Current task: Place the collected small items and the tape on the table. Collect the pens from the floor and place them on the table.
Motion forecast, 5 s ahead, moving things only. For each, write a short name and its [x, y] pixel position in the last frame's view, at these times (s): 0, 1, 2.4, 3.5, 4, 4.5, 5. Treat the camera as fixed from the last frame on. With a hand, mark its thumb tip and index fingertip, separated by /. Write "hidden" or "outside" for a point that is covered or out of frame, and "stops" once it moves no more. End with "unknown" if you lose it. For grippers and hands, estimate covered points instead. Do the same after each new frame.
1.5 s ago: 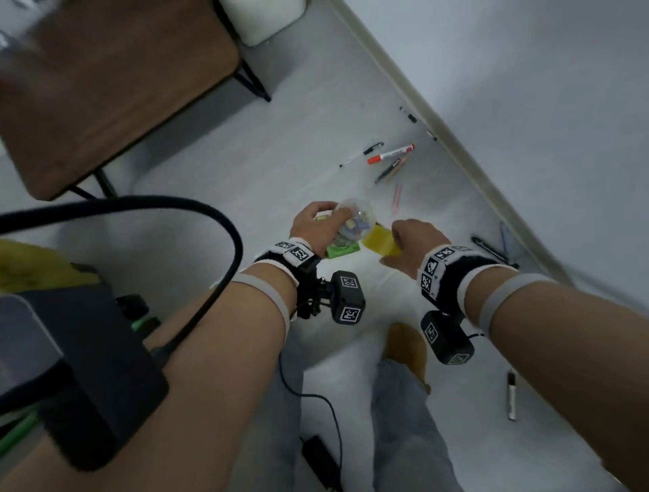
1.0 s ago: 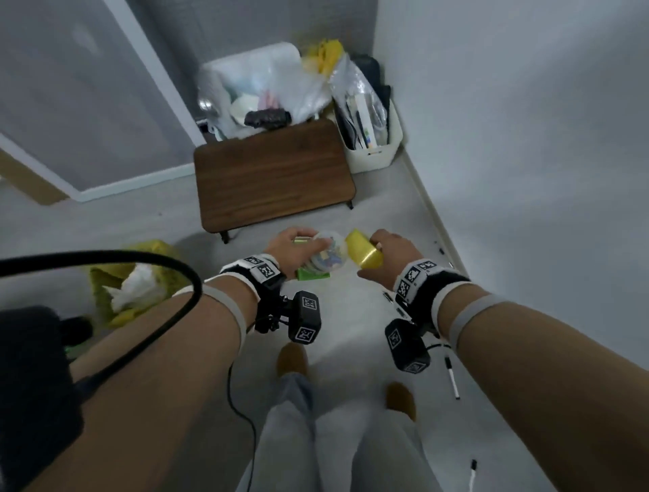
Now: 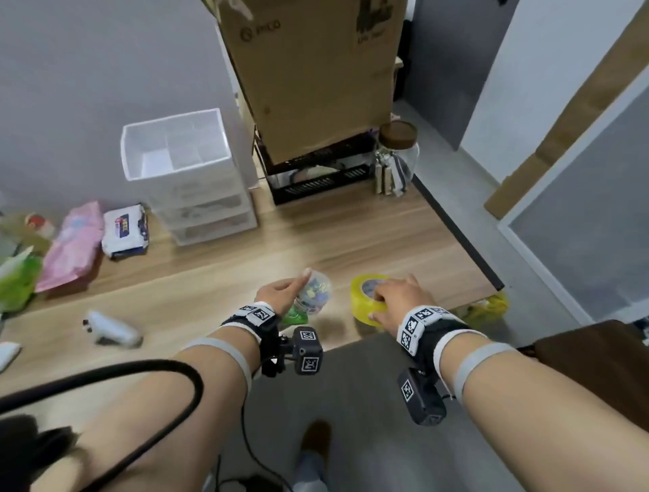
yellow tape roll: [370, 298] [359, 238] hidden hidden hidden hidden hidden
small round clear container: [312, 292] [325, 228] hidden hidden hidden hidden hidden
green chewing gum pack: [294, 317] [290, 260] hidden hidden hidden hidden hidden
left hand: [310, 270]/[305, 278] [338, 270]/[334, 264] outside outside outside outside outside
right hand: [367, 313]/[377, 305] [398, 314]/[403, 302] outside outside outside outside outside

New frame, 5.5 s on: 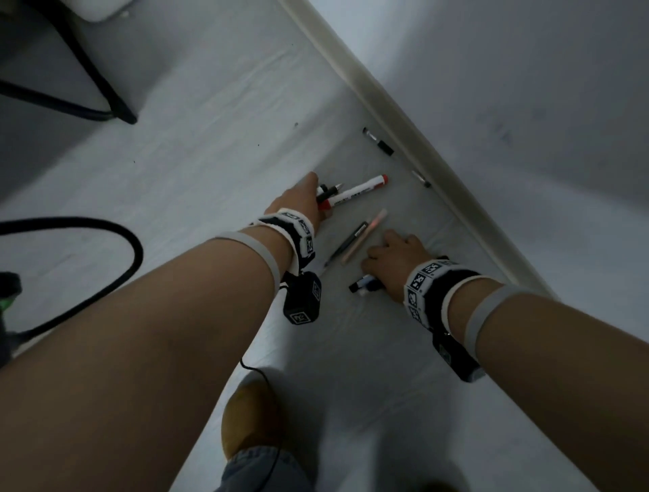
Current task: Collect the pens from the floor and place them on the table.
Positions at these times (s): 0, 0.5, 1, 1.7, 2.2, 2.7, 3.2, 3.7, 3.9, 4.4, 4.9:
bunch of pens with red and white marker: [327, 194] [326, 190] [326, 193] [312, 201] [288, 191] [340, 215] outside hidden hidden hidden hidden
bunch of black, blue and pink pens: [365, 285] [346, 255] [371, 229] [389, 176] [404, 195] [406, 222] [326, 369] hidden hidden hidden hidden
clear gel pen with black cap: hidden hidden hidden hidden [289, 173] [246, 239] [149, 387] hidden hidden hidden hidden
left hand: [326, 203]/[313, 193] [325, 207]/[311, 189] [321, 199]/[312, 190] [301, 219]/[293, 193] [290, 198]/[275, 201] [340, 228]/[320, 232] [218, 402]/[217, 452] unknown
right hand: [378, 285]/[366, 273] [359, 264]/[345, 247] [374, 231]/[377, 217] [400, 209]/[409, 184] [397, 218]/[415, 215] [401, 246]/[405, 234] [311, 406]/[317, 405] unknown

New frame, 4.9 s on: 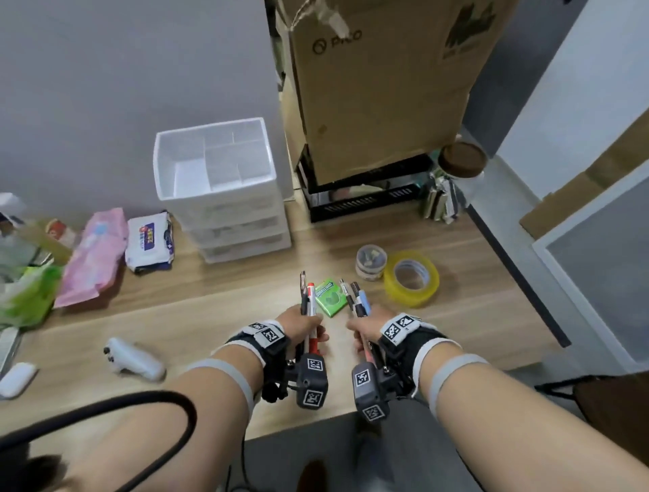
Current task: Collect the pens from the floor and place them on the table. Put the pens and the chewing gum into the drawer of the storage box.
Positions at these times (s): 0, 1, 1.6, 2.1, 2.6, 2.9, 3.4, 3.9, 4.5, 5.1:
bunch of pens with red and white marker: [309, 312] [309, 270] [268, 258] [268, 258] [268, 258] [268, 258] [268, 258] [294, 277] [309, 266] [183, 245]
bunch of black, blue and pink pens: [359, 309] [337, 266] [307, 270] [307, 270] [307, 270] [307, 270] [307, 270] [318, 263] [320, 262] [203, 238]
clear gel pen with black cap: [303, 289] [307, 271] [296, 262] stops
clear plastic drawer: [246, 249] [246, 249] [246, 249] [249, 247] [243, 266] [232, 272] [226, 276] stops
left hand: [321, 319]/[320, 322] [321, 295]/[322, 295] [235, 261]/[207, 255] [208, 228]/[194, 223] [203, 228]/[187, 218] [189, 235]/[171, 226] [215, 260]/[203, 269] [292, 298]/[299, 283] [259, 280]/[277, 277] [187, 275]/[200, 270]
right hand: [353, 326]/[357, 328] [338, 289]/[348, 281] [236, 272]/[250, 261] [233, 241]/[237, 252] [246, 260]/[237, 272] [232, 278]/[229, 287] [267, 291]/[274, 289] [298, 306]/[339, 267] [326, 295]/[332, 271] [214, 262]/[211, 242]

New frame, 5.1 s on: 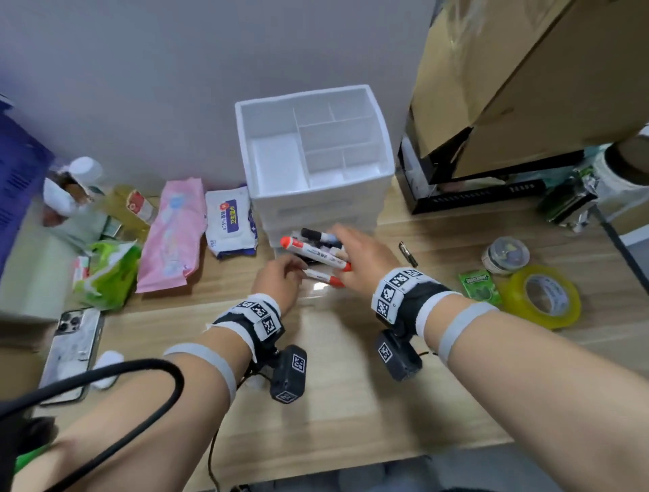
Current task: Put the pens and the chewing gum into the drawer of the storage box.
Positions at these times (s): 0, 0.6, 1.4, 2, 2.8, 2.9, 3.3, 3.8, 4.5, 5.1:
bunch of pens with red and white marker: [316, 254] [293, 271] [328, 273] [328, 275] [328, 275] [328, 275] [328, 275] hidden hidden hidden
bunch of black, blue and pink pens: [322, 238] [298, 258] [334, 264] [330, 265] [330, 265] [330, 265] [330, 265] hidden hidden hidden
clear gel pen with black cap: [409, 256] [409, 256] [409, 256] [407, 261] [327, 267] hidden hidden hidden hidden hidden
clear plastic drawer: [322, 274] [322, 274] [322, 274] [322, 274] [322, 274] [328, 275] [330, 267] [328, 247] [343, 245] [343, 245]
clear plastic drawer: [322, 203] [322, 203] [322, 203] [322, 203] [322, 203] [322, 203] [322, 203] [322, 203] [344, 211] [360, 254]
left hand: [288, 274]/[305, 271] [271, 246]/[279, 253] [298, 287]/[303, 259] [331, 284]/[330, 267] [289, 238]/[249, 199] [296, 224]/[263, 198] [289, 205]/[271, 187] [286, 208]/[274, 187] [305, 212]/[290, 193] [309, 215]/[279, 208]
right hand: [335, 269]/[331, 244] [318, 280]/[308, 257] [357, 278]/[356, 269] [417, 298]/[422, 275] [346, 276]/[360, 299] [335, 284]/[345, 311] [335, 268]/[322, 285] [312, 255]/[307, 255] [339, 247]/[335, 240] [363, 275]/[358, 282]

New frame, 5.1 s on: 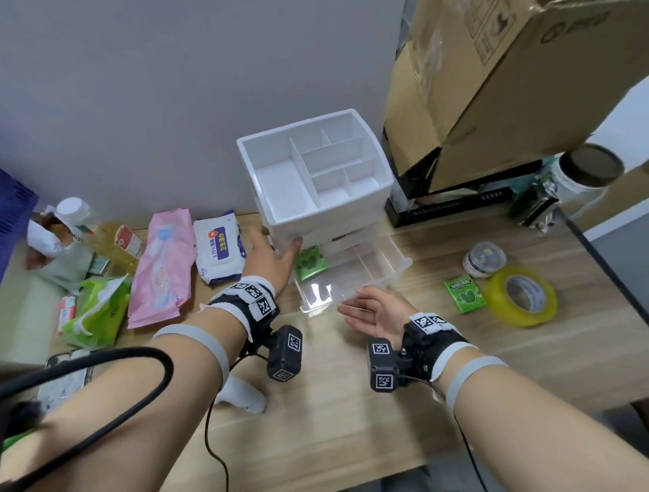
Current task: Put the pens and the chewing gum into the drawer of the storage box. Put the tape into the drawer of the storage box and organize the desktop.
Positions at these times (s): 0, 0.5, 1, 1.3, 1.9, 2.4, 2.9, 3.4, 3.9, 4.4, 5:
yellow tape roll: [521, 295] [521, 295] [521, 295] [521, 295] [521, 295] [521, 295] [524, 293] [453, 293] [427, 229] [404, 218] [347, 246]
green chewing gum pack: [464, 293] [456, 287] [378, 245] [341, 252] [342, 249] hidden hidden hidden hidden hidden hidden
clear plastic drawer: [350, 270] [338, 274] [338, 274] [338, 274] [339, 262] [329, 230] [335, 225] [335, 225] [337, 220] [340, 254] [342, 263]
left hand: [299, 237]/[270, 232] [303, 272]/[271, 260] [305, 265]/[278, 249] [301, 238]/[262, 213] [281, 206]/[267, 227] [279, 208]/[267, 225] [300, 248]/[284, 277] [343, 222]/[341, 248] [341, 207]/[351, 227] [359, 261]/[378, 278] [338, 285]/[349, 301]
right hand: [355, 290]/[351, 297] [456, 312]/[457, 278] [377, 267]/[390, 248] [337, 263]/[355, 248] [344, 274]/[346, 285] [321, 272]/[323, 252] [477, 313]/[517, 290] [455, 307]/[456, 284] [435, 248]/[443, 236] [419, 232]/[422, 217] [365, 256]/[361, 238]

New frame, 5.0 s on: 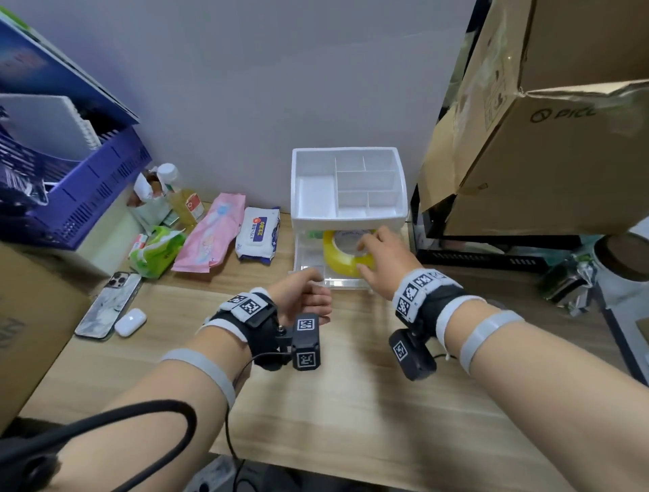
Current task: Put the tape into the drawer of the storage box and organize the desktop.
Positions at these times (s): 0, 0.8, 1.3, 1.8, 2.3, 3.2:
yellow tape roll: [347, 254] [338, 233] hidden hidden hidden hidden
small round clear container: [492, 319] [492, 319] [492, 319] [463, 322] [361, 185] [311, 160]
clear plastic drawer: [335, 264] [340, 245] [347, 240] stops
left hand: [326, 281]/[330, 296] [302, 200]/[292, 206] [297, 207]/[291, 209] [298, 207]/[296, 209] [304, 204]/[302, 202] [311, 190]/[308, 195]
right hand: [357, 266]/[360, 251] [356, 241]/[368, 213] [410, 262]/[419, 245] [461, 328]/[462, 312] [344, 197]/[365, 155] [308, 183]/[317, 150]

